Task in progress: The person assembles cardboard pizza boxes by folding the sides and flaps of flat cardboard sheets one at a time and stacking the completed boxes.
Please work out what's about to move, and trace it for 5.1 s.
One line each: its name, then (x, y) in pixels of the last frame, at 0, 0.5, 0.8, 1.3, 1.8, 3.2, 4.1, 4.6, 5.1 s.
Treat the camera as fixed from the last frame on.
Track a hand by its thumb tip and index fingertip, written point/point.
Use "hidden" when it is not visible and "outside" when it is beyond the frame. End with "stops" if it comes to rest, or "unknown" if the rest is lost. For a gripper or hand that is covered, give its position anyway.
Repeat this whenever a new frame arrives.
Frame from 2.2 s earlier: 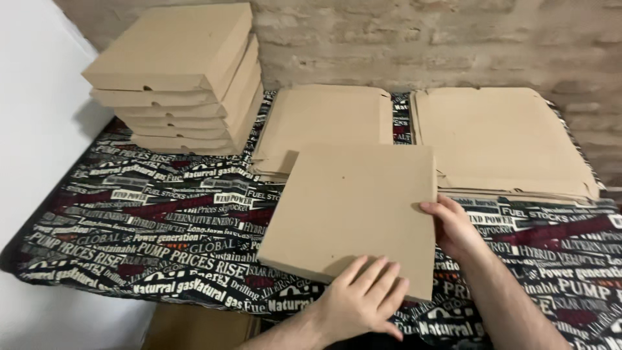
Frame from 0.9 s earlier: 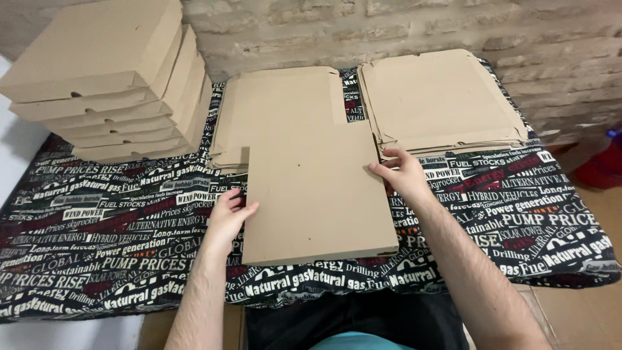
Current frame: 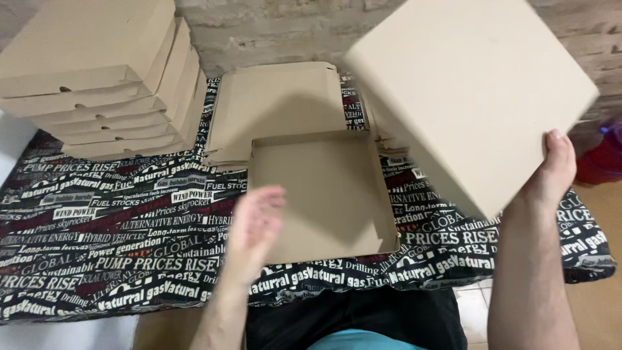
folded cardboard pizza box lid: (471, 97) (467, 120) stops
cardboard pizza box base tray: (321, 196) (316, 195) (307, 197) (287, 156) (295, 163) (306, 156) (307, 151) (285, 166) (319, 147)
left hand: (280, 221)/(279, 194) (329, 263)/(341, 260) (313, 248)/(319, 257) (265, 233)/(274, 230) (302, 234)/(295, 226) (280, 226)/(276, 222) (266, 228)/(269, 226) (194, 241)/(194, 243) (222, 218)/(210, 206)
right hand: (548, 135)/(543, 134) (447, 190)/(442, 187) (383, 197)/(380, 180) (331, 201)/(333, 204) (310, 203)/(303, 203) (315, 202)/(293, 203) (310, 204)/(293, 201) (349, 168)/(358, 145) (321, 199)/(305, 206)

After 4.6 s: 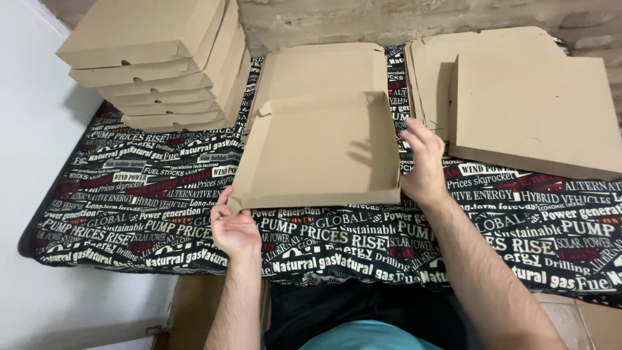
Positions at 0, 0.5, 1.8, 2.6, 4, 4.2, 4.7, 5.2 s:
cardboard pizza box base tray: (321, 151) (358, 133) (354, 141) (315, 157) (347, 141) (348, 140) (333, 144) (324, 150)
left hand: (229, 216)/(228, 218) (256, 197)/(246, 184) (301, 207)/(305, 204) (218, 213)/(222, 215) (307, 214)/(310, 212) (312, 215)/(315, 213) (262, 205)/(269, 200) (247, 208)/(244, 211)
right hand: (388, 158)/(400, 134) (355, 187)/(338, 193) (343, 194)/(323, 192) (384, 161)/(372, 154) (339, 199)/(318, 199) (337, 202)/(317, 201) (367, 172)/(367, 162) (363, 185)/(385, 181)

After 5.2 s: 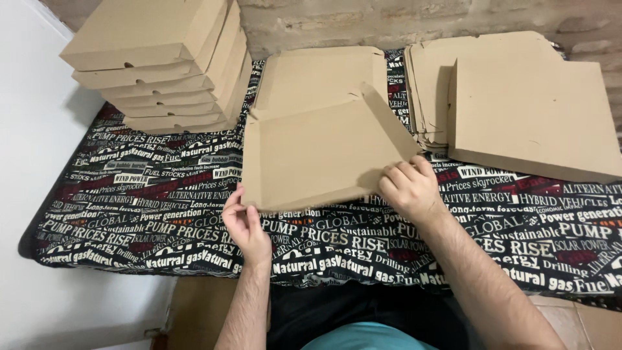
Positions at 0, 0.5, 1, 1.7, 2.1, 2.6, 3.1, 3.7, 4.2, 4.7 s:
cardboard pizza box base tray: (326, 151) (341, 137) (359, 60) (327, 96) (325, 92) (321, 97) stops
left hand: (249, 208)/(246, 211) (256, 212)/(239, 194) (270, 208)/(264, 201) (276, 209)/(274, 209) (280, 210)/(280, 213) (281, 211)/(282, 214) stops
right hand: (364, 186)/(385, 182) (377, 140)/(370, 130) (400, 97)/(406, 102) (319, 136)/(314, 137) (316, 136)/(310, 151) (307, 150)/(307, 136) (359, 125)/(380, 109) (364, 131)/(366, 123) (363, 136)/(368, 122) (362, 134)/(368, 128)

